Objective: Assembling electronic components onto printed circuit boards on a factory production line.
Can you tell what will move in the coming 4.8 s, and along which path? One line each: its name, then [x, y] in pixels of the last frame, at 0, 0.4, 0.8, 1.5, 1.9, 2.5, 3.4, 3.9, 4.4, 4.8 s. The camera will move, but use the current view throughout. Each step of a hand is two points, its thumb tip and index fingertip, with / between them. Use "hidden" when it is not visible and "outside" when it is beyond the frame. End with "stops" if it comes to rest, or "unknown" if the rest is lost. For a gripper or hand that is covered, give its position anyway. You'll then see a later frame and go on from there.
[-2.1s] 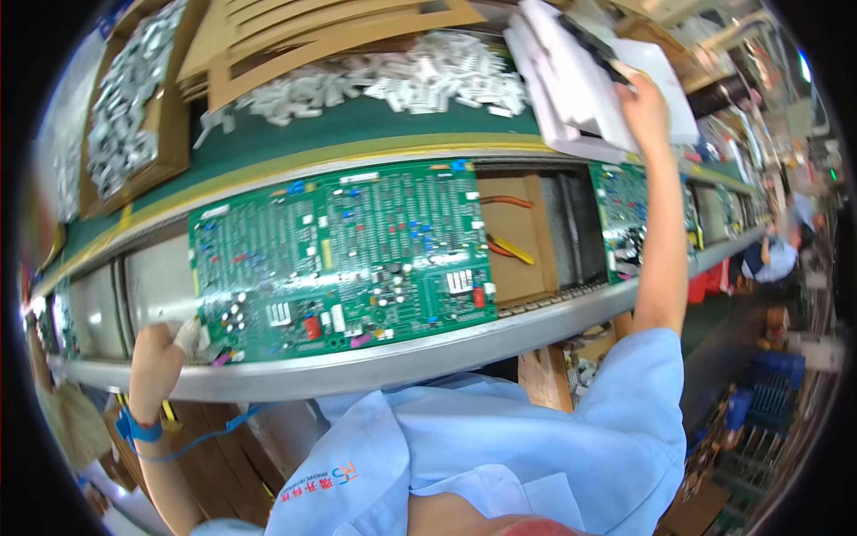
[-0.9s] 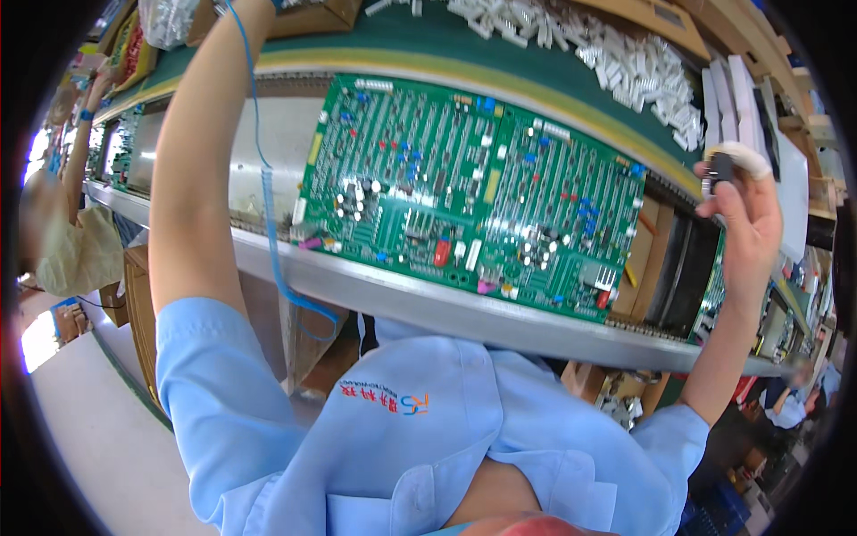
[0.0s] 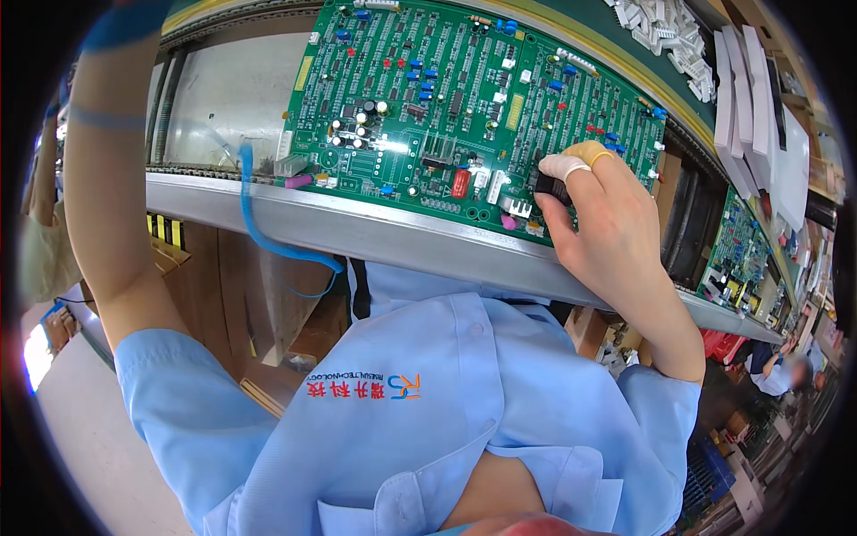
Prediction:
black box relay: hidden hidden hidden [655, 166] [644, 137] [359, 95] [337, 131] stops
small finned aluminium heat sink: hidden [527, 133] [520, 203] [541, 206] stops
small finned aluminium heat sink: hidden hidden hidden hidden hidden hidden [228, 78] [301, 158] [306, 151] [324, 149]
right hand: [549, 199]/[548, 167] [548, 198]/[554, 173] [620, 162]/[629, 131] [635, 177]/[644, 152] [636, 155]/[639, 114] [387, 105]/[368, 79] [358, 133]/[359, 121] [502, 99]/[486, 40] [596, 121]/[595, 72] [647, 113]/[651, 73]

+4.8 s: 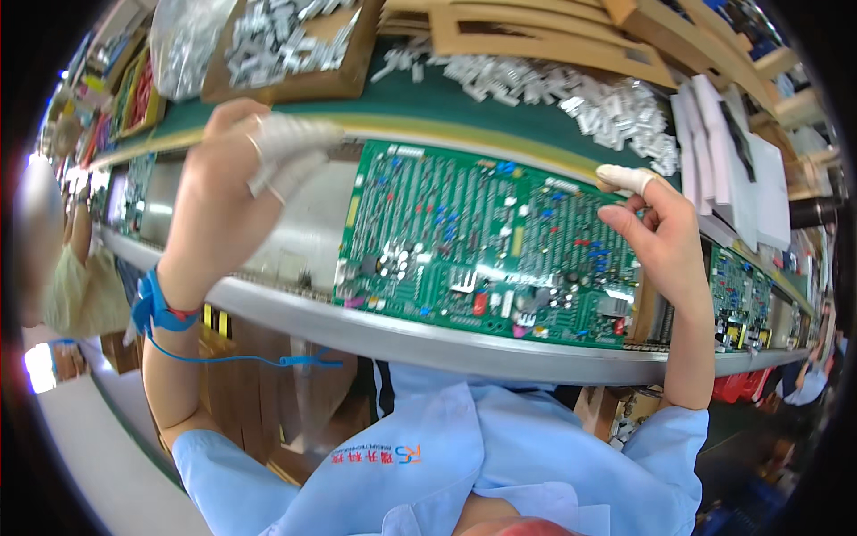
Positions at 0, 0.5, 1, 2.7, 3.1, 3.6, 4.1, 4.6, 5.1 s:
black cylindrical capacitor: hidden hidden hidden [637, 297] [558, 317] [550, 314] hidden hidden hidden
black cylindrical capacitor: hidden hidden hidden hidden hidden hidden [656, 302] [623, 312] [578, 324]
short white plastic connector: hidden hidden hidden hidden [495, 256] [511, 285] [533, 301] [551, 315] [567, 327]
left hand: [307, 159]/[330, 131] outside outside [594, 241]/[568, 213] [509, 275]/[495, 251] [501, 299]/[499, 282] [555, 327]/[555, 311] [559, 333]/[563, 319] [449, 369]/[478, 358]
right hand: [606, 212]/[606, 173] [710, 44]/[711, 30] [629, 3]/outside [647, 301]/[630, 268] [559, 329]/[569, 304] [557, 321]/[567, 298] [642, 304]/[635, 286] [659, 325]/[664, 284] [585, 330]/[576, 288]

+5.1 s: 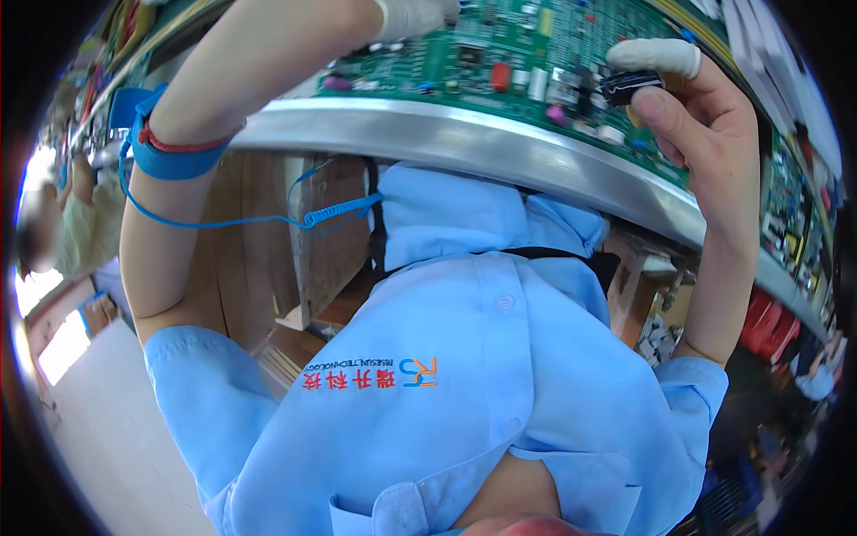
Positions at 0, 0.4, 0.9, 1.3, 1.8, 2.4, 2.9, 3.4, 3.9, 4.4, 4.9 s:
black cylindrical capacitor: [629, 87] [396, 53] [391, 59] stops
short white plastic connector: hidden hidden hidden [319, 39] hidden hidden hidden hidden hidden [416, 85] [416, 85]
aluminium heat sink with transistor: hidden hidden hidden hidden hidden hidden hidden hidden hidden [767, 234] [646, 140]
left hand: [416, 28]/outside [227, 5]/[270, 3] [227, 38]/[251, 24] [306, 50]/[307, 38] [411, 72]/[409, 54] [376, 58]/[399, 10] outside [345, 62]/[348, 16] [156, 307]/[154, 323] [161, 285]/[156, 290] [153, 323]/[154, 322]
right hand: [640, 98]/[620, 56] [403, 62]/[394, 37] [396, 63]/[395, 42] [392, 62]/[395, 25] [523, 9]/outside unknown

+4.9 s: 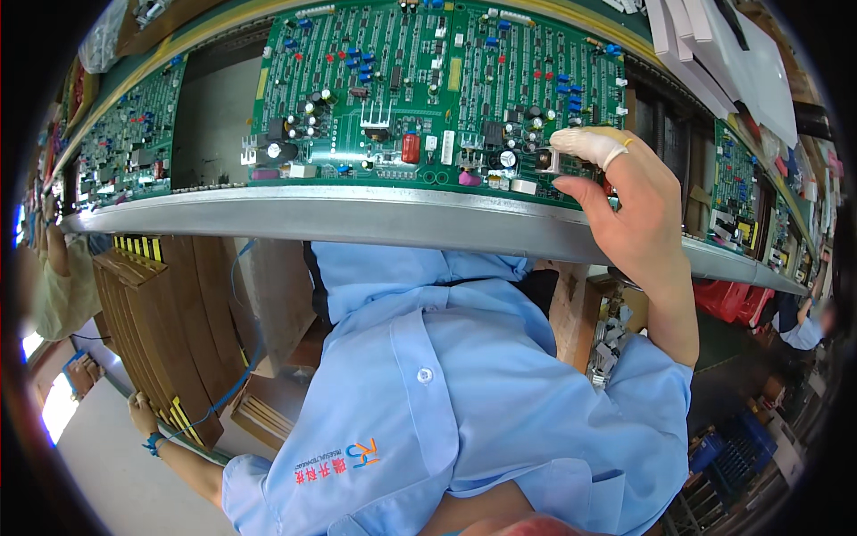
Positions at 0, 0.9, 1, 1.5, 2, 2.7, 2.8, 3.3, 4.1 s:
aluminium heat sink with transistor: [549, 159] [530, 156] [530, 156] hidden hidden hidden hidden hidden hidden
aluminium heat sink with transistor: hidden hidden hidden hidden hidden hidden hidden [623, 298] [648, 303]
yellow and black transformer: hidden [82, 221] [245, 76] [594, 136] [584, 160] [587, 162] [586, 163] [573, 155] [595, 184]
left hand: [140, 392]/[141, 391] [64, 247]/[68, 196] [184, 153]/[223, 30] [554, 152]/[646, 87] [546, 159]/[639, 128] [559, 176]/[638, 102] [561, 173]/[640, 102] [570, 170]/[614, 87] [577, 158]/[562, 141]
right hand: [569, 180]/[561, 137] [621, 195]/[612, 160] [721, 253]/[744, 234] [612, 310]/[625, 316] [619, 301]/[627, 302] [621, 303]/[629, 301] [622, 300]/[631, 298] [618, 296]/[629, 297] [637, 294]/[646, 299]

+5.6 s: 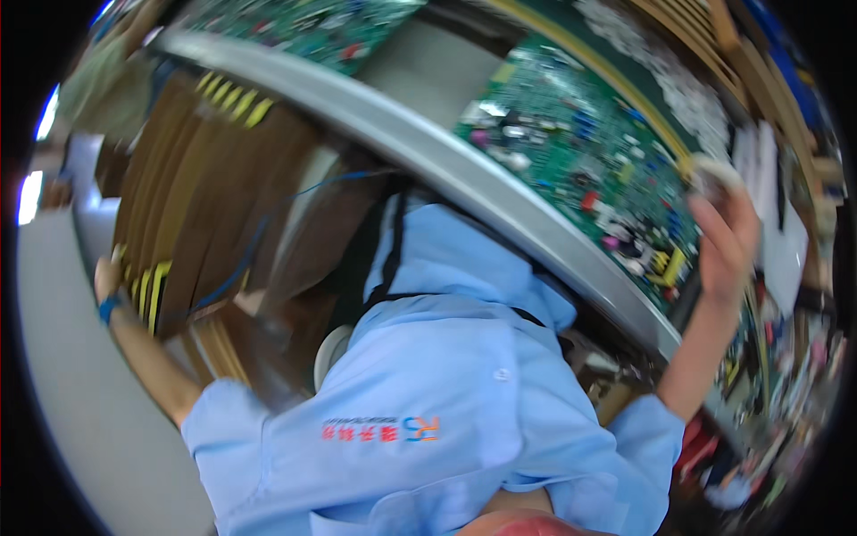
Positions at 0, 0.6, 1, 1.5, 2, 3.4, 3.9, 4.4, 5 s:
green circuit board: [596, 163] [596, 163] [596, 163] [596, 163] [596, 163] [596, 163] [596, 163] [596, 163] [637, 204]
aluminium heat sink with transistor: [707, 185] [602, 154] [558, 160] [554, 161] [553, 163] hidden hidden hidden [575, 177]
yellow and black transformer: hidden hidden hidden hidden [173, 105] [595, 168] [586, 173] [587, 178] [601, 188]
left hand: [127, 229]/[121, 249] [124, 238]/[121, 235] [113, 250]/[112, 246] [125, 225]/[120, 232] [148, 101]/[160, 83] [573, 188]/[646, 150] [551, 160]/[591, 127] [575, 169]/[621, 136] [572, 77]/[557, 72]
right hand: [702, 217]/[706, 174] [613, 172]/[616, 137] [572, 184]/[575, 150] [566, 186]/[565, 149] [569, 182]/[566, 156] unknown

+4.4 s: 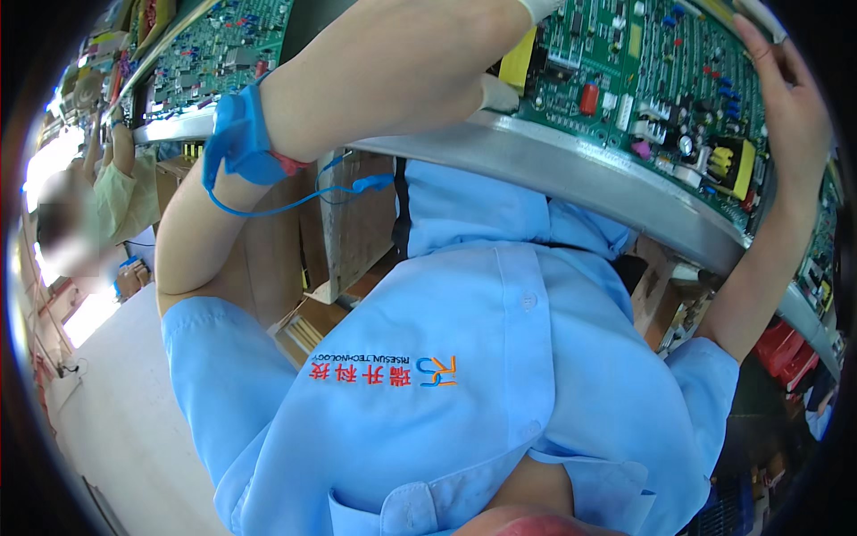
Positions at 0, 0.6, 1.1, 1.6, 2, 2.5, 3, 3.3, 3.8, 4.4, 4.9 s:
green circuit board: [625, 67] [638, 55] [735, 127] [774, 170] [798, 198] hidden hidden hidden hidden hidden hidden
green circuit board: [212, 56] [212, 56] [212, 56] [212, 56] [212, 56] [212, 56] [254, 43] [248, 51] [363, 24] [482, 20] [485, 24]
yellow and black transformer: [522, 60] [551, 62] [551, 62] [551, 62] [551, 62] hidden hidden hidden hidden hidden hidden
left hand: [494, 59]/outside outside outside [669, 68]/[633, 14] [716, 125]/[690, 56] outside [204, 35]/[205, 18] [207, 43]/[203, 23] [270, 18]/outside outside outside
right hand: [750, 36]/[751, 17] [486, 212]/[453, 169] [504, 168]/[490, 113] [611, 198]/[613, 136] [679, 240]/[688, 182] [776, 274]/[778, 232] [796, 317]/[805, 287] [824, 239]/[829, 218] outside unknown

